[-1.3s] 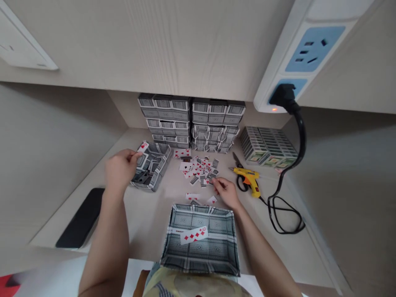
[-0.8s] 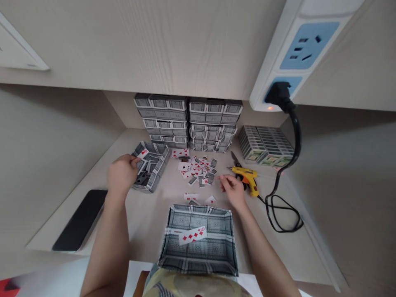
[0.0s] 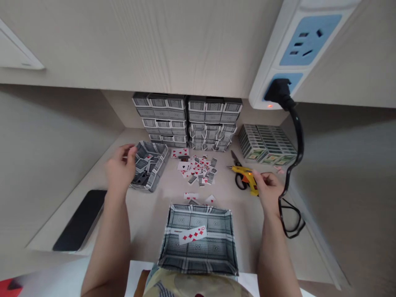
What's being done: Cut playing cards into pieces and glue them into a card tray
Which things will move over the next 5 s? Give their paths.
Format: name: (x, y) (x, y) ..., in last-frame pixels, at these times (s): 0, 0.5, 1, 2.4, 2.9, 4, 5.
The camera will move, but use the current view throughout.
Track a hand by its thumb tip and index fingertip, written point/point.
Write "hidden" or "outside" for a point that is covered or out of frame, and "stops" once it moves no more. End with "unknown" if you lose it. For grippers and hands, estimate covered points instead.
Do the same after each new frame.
yellow hot glue gun: (247, 175) (247, 173) (248, 173) (231, 170) (234, 169) (251, 175) (251, 175)
spade card piece: (183, 167) (188, 165) (193, 164) (203, 171) (201, 171) (195, 166) (199, 173)
left hand: (136, 150)/(136, 146) (184, 164)/(187, 165) (193, 166)/(193, 154) (200, 170)/(195, 172) (198, 170)/(193, 171) (192, 166)/(189, 168) (196, 170)/(195, 173)
right hand: (256, 173)/(258, 180) (245, 179)/(255, 182) (241, 178)/(249, 178) (230, 178)/(233, 179) (233, 177)/(235, 177) (227, 178)/(227, 176) (220, 175)/(217, 180)

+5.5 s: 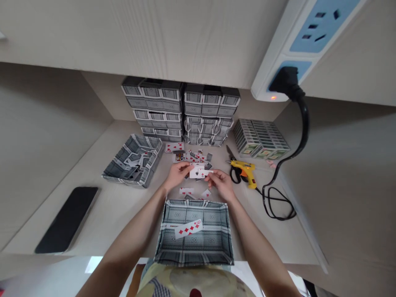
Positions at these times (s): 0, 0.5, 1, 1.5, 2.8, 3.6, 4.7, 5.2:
spade card piece: (197, 171) (198, 173) (200, 176) (199, 177) (193, 173) (129, 145) hidden hidden
small red-suit card strip: (209, 173) (209, 173) (209, 173) (208, 172) (199, 165) (131, 133) hidden hidden
left hand: (195, 167)/(192, 169) (196, 169)/(195, 170) (197, 172)/(199, 171) (197, 170)/(200, 169) (196, 169)/(192, 172) (125, 143)/(124, 143) (142, 150)/(139, 149) (174, 152)/(175, 150)

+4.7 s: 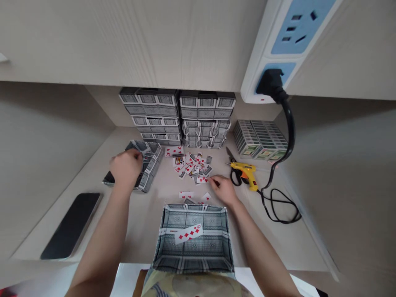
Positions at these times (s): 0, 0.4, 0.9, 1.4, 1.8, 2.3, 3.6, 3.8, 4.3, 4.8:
yellow hot glue gun: (247, 172) (247, 172) (246, 169) (247, 169) (232, 166) (223, 168) (227, 166) (241, 165) (241, 169) (242, 171)
face card piece: (179, 161) (179, 161) (182, 159) (186, 166) (193, 168) (198, 173) (195, 172) (194, 170) (188, 166) (190, 166)
left hand: (141, 155)/(139, 155) (172, 157)/(173, 155) (180, 157)/(181, 154) (187, 167)/(189, 160) (191, 168)/(190, 173) (195, 173)/(193, 179) (191, 171)/(189, 178) (189, 169)/(188, 176) (184, 166)/(184, 171) (185, 168)/(184, 173)
right hand: (209, 180)/(208, 184) (215, 177)/(213, 180) (246, 170)/(258, 175) (245, 173)/(253, 174) (224, 174)/(234, 173) (221, 176)/(226, 175) (229, 175)/(231, 171) (236, 172)/(243, 170) (236, 170)/(254, 170) (212, 182)/(202, 172)

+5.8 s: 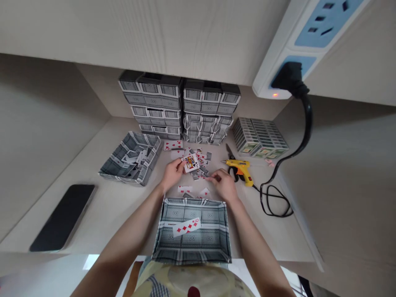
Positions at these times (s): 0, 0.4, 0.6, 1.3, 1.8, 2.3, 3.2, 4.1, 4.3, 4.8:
face card piece: (192, 163) (193, 165) (193, 165) (194, 170) (196, 172) (196, 174) (197, 180) stops
small hearts card strip: (209, 177) (207, 171) (206, 172) (207, 174) (208, 173) (206, 172) (206, 175) (204, 173) (204, 173) (203, 170)
left hand: (186, 164)/(184, 170) (188, 165)/(187, 171) (188, 165)/(187, 170) (190, 167)/(194, 165) (192, 168)/(195, 167) (193, 169)/(196, 169) (200, 177)/(201, 175) (200, 176)/(196, 178) stops
right hand: (208, 177)/(212, 179) (212, 173)/(208, 173) (211, 175)/(209, 172) (209, 176)/(213, 165) (209, 175)/(215, 161) (208, 175)/(217, 159) (207, 178)/(211, 162) (206, 173)/(204, 173) stops

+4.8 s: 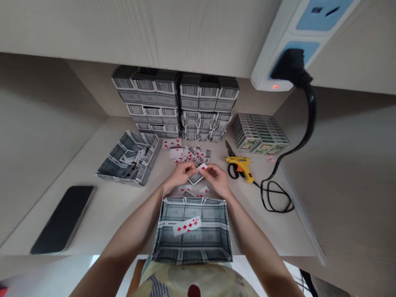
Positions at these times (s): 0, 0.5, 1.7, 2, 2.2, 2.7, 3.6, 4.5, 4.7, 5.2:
yellow hot glue gun: (243, 164) (243, 164) (243, 164) (243, 164) (243, 164) (243, 164) (240, 163) (237, 158) (229, 160) (225, 162)
face card piece: (196, 177) (195, 178) (183, 162) (166, 153) (128, 148) hidden hidden hidden hidden hidden
small hearts card strip: (202, 167) (203, 167) (186, 149) (165, 136) (128, 134) hidden hidden hidden hidden hidden
ace of diamonds card piece: (176, 153) (176, 153) (176, 153) (176, 153) (176, 153) (176, 153) (181, 150) (194, 154) (197, 156) (199, 163)
left hand: (199, 172)/(194, 175) (199, 172)/(196, 175) (184, 157)/(182, 163) (162, 148)/(160, 158) (128, 146)/(124, 152) (171, 151)/(172, 149) (178, 145)/(179, 147) (191, 153)/(190, 149) (195, 156)/(191, 157) (195, 162)/(192, 163)
right hand: (202, 172)/(203, 170) (201, 175)/(201, 176) (206, 170)/(204, 171) (212, 168)/(210, 169) (223, 166)/(221, 166) (258, 162)/(261, 161) (238, 166)/(246, 166) (230, 164)/(239, 164) (222, 166)/(232, 165) (221, 168)/(225, 167)

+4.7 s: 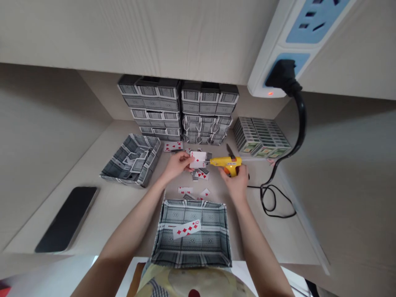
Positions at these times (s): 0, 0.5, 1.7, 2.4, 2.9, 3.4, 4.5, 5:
yellow hot glue gun: (230, 163) (225, 166) (228, 164) (242, 165) stops
ace of diamonds card piece: (198, 159) (199, 166) (196, 165) (191, 160) (191, 163) (192, 163) (195, 171) (196, 173)
left hand: (195, 159)/(191, 160) (196, 165)/(193, 166) (192, 164)/(189, 165) (187, 161)/(186, 161) (187, 161)/(186, 161) (188, 162)/(186, 162) (194, 167)/(192, 167) (195, 169)/(193, 169)
right hand: (222, 169)/(233, 168) (222, 171)/(226, 170) (227, 172)/(229, 171) (239, 169)/(248, 170) (205, 181)/(204, 173) (205, 180)/(207, 179) (208, 175)/(208, 178) (209, 174)/(210, 178)

